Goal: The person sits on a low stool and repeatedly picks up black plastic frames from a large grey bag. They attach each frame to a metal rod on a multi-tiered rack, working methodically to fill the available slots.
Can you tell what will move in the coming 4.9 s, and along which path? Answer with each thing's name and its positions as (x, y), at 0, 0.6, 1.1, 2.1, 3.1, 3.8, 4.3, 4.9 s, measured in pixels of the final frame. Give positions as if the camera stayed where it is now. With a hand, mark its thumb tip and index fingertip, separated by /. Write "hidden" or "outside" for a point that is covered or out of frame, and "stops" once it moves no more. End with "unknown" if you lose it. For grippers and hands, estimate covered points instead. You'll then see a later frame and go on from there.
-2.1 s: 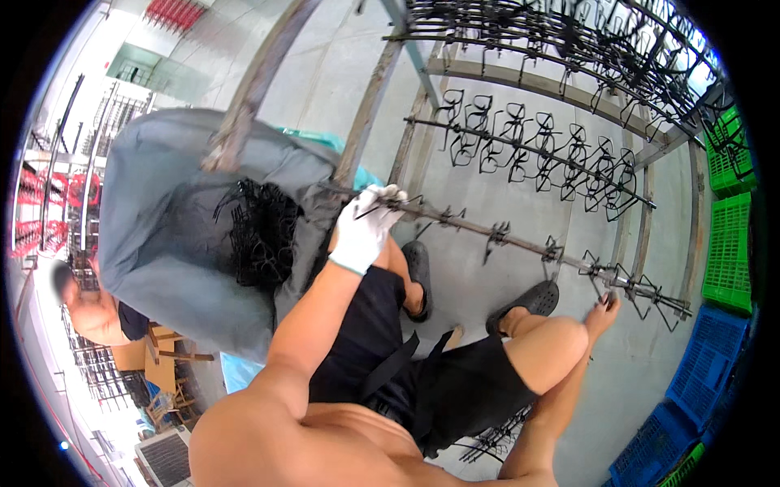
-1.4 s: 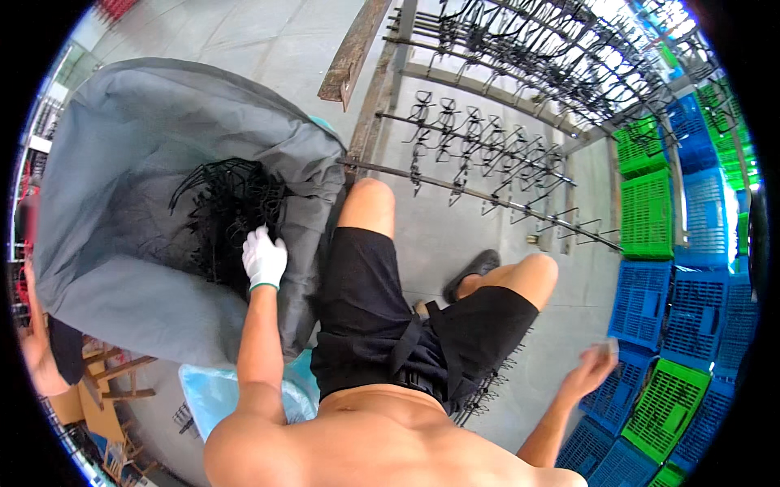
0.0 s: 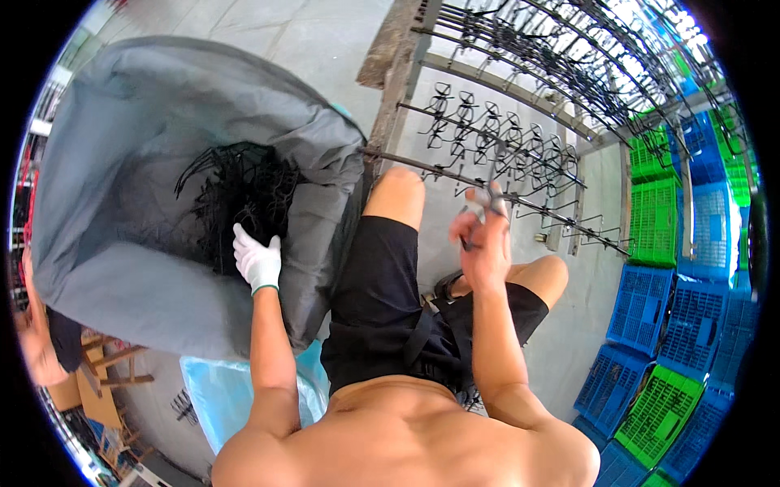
black eyeglass frame: (487, 195) (458, 164) (460, 175) stops
black eyeglass frame: hidden (306, 213) (372, 286) (498, 190) (506, 192) stops
black eyeglass frame: hidden hidden hidden (283, 215) (542, 210) stops
black eyeglass frame: hidden hidden hidden hidden (294, 186) (421, 299) (569, 228) (568, 221)
black eyeglass frame: hidden hidden hidden hidden hidden hidden (290, 201) (359, 243)
left hand: (270, 235)/(234, 221) (305, 238)/(289, 218) (337, 259)/(345, 247) (284, 237)/(287, 228) (302, 212)/(284, 194) (334, 226)/(334, 206) (280, 210)/(283, 202) (350, 262)/(359, 260)
right hand: (500, 216)/(479, 190) (470, 172)/(456, 178) (400, 298)/(387, 279) (511, 189)/(497, 190) (554, 208)/(553, 209) (461, 290)/(453, 272) (584, 234)/(581, 233) (532, 237)/(554, 221)

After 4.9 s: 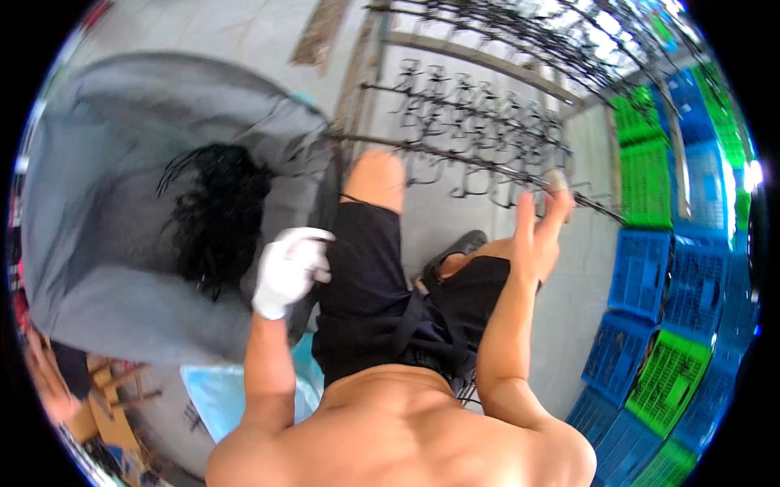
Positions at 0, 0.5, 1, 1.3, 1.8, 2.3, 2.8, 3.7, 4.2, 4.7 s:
black eyeglass frame: (329, 231) (612, 208) (583, 194) stops
black eyeglass frame: hidden hidden (268, 209) (275, 213) (624, 240) (602, 206) stops
black eyeglass frame: hidden hidden hidden hidden (258, 197) (288, 202) (414, 292) (476, 282) (465, 280) (471, 277)
left hand: (322, 252)/(332, 249) (252, 212)/(243, 205) (262, 215)/(264, 207) (269, 224)/(277, 214) (253, 206)/(242, 201) (277, 216)/(268, 204) (387, 281)/(397, 276) (443, 320)/(459, 285) (436, 320)/(458, 282) (435, 310)/(450, 296)
right hand: (513, 206)/(537, 187) (618, 227)/(615, 222) (592, 199)/(590, 201) (590, 204)/(604, 211) (619, 241)/(620, 235) (610, 207)/(608, 206) (496, 278)/(505, 244) (632, 224)/(626, 215) (631, 223)/(623, 217) (627, 221)/(620, 213)

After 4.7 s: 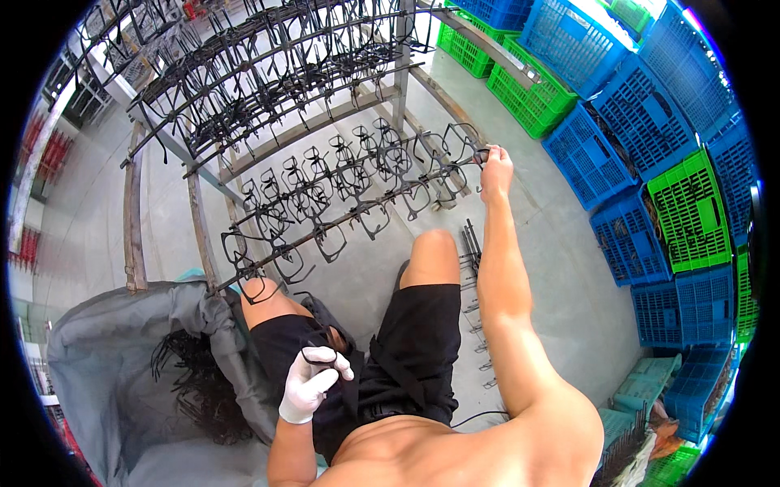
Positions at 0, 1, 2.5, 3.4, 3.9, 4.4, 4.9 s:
metal rod with clips: (363, 208) (331, 227) stops
black eyeglass frame: (321, 341) (284, 336) (232, 278) stops
black eyeglass frame: hidden hidden (206, 348) (290, 252) (280, 251) stops
black eyeglass frame: hidden hidden hidden (204, 352) (228, 358) (332, 271) (334, 223)
left hand: (332, 376)/(329, 361) (290, 354)/(281, 337) (209, 351)/(200, 352) (204, 372)/(200, 364) (219, 358)/(222, 353) (222, 357)/(207, 349) (227, 367)/(212, 366)
right hand: (495, 145)/(484, 146) (305, 334)/(292, 336) (246, 276)/(255, 259) (295, 261)/(300, 246) (287, 262)/(291, 247) (318, 294)/(312, 263) (339, 226)/(335, 229)

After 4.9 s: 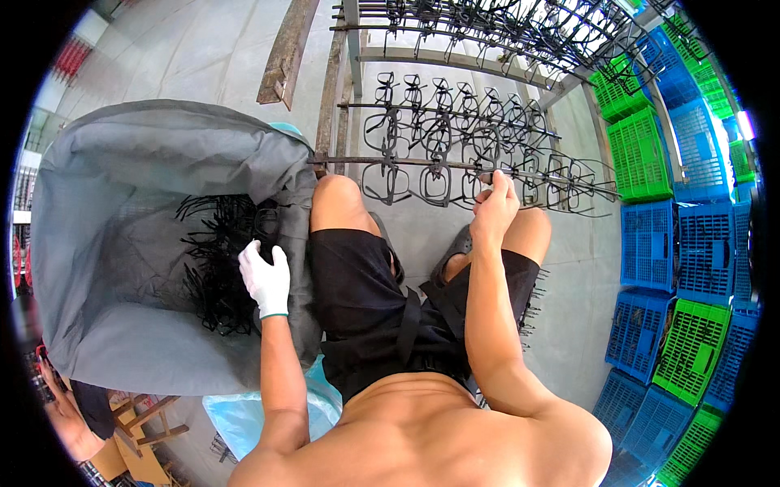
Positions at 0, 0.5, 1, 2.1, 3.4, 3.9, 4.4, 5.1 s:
black eyeglass frame: (266, 231) (273, 229) (324, 233) (527, 175) stops
black eyeglass frame: hidden hidden hidden (274, 247) (565, 183) (553, 179) stops
black eyeglass frame: hidden hidden hidden hidden hidden (264, 225) (363, 241) (605, 192)
left hand: (273, 248)/(255, 240) (267, 244)/(261, 234) (285, 263)/(298, 261) (266, 244)/(273, 243) (256, 246)/(250, 241) (273, 236)/(261, 233) (346, 275)/(349, 244) (256, 237)/(232, 229)
right hand: (497, 175)/(487, 174) (374, 231)/(382, 210) (328, 257)/(322, 247) (536, 185)/(524, 185) (576, 193)/(567, 185) (566, 181)/(554, 185) (383, 270)/(373, 244) (611, 204)/(610, 196)

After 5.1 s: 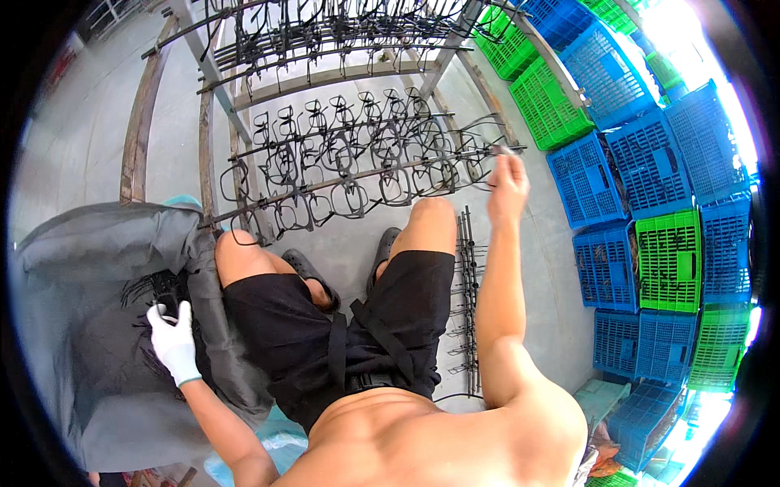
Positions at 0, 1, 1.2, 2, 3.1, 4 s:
metal rod with clips: (363, 175) (363, 175) (363, 175) (370, 177) (427, 196) outside
black eyeglass frame: (241, 205) (241, 205) (241, 205) (241, 205) (188, 201) hidden
black eyeglass frame: (290, 192) (290, 192) (290, 192) (290, 192) (321, 184) hidden
black eyeglass frame: (346, 179) (346, 179) (346, 179) (346, 179) (435, 162) outside
black eyeglass frame: (392, 169) (392, 169) (392, 169) (392, 169) (519, 159) outside
black eyeglass frame: (435, 159) (435, 159) (435, 159) (435, 159) (568, 145) outside
black eyeglass frame: (494, 149) (466, 151) (465, 152) (465, 152) (597, 142) (607, 4)
black eyeglass frame: (168, 298) (312, 276) (379, 238) (487, 149) (623, 133) (644, 32)
left hand: (179, 309)/(160, 308) (306, 275)/(296, 260) (371, 249)/(369, 230) (220, 214)/(230, 214) (156, 269)/(139, 239) unknown
right hand: (502, 158)/(500, 151) (475, 156)/(483, 150) (428, 238)/(407, 218) (501, 152)/(491, 155) (591, 152)/(594, 144) (638, 22)/(643, 16)

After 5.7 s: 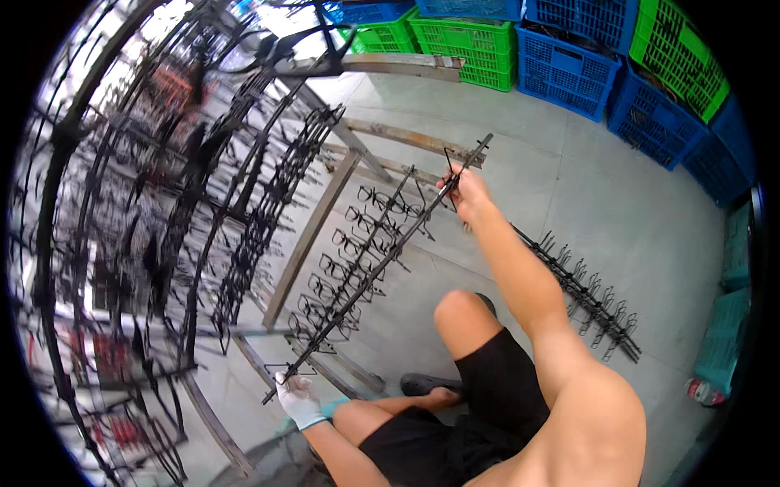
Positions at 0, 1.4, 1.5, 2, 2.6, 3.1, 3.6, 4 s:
metal rod with clips: (392, 253) (357, 359) stops
black eyeglass frame: hidden (350, 482) (366, 476) (347, 376) (344, 382) stops
black eyeglass frame: hidden hidden hidden (337, 469) (341, 475) (349, 413) (365, 365) (356, 365)
left hand: (272, 375)/(281, 375) outside/(345, 486) outside (339, 477)/(336, 473) (349, 483)/(347, 476) (350, 473)/(346, 473) (345, 475)/(342, 469) (359, 468)/(354, 464)
right hand: (452, 166)/(448, 170) (363, 457)/(349, 450) (359, 480)/(340, 472) (350, 390)/(348, 386) (340, 394)/(345, 384) (366, 423)/(346, 416) (371, 357)/(369, 355) (349, 354)/(358, 359)

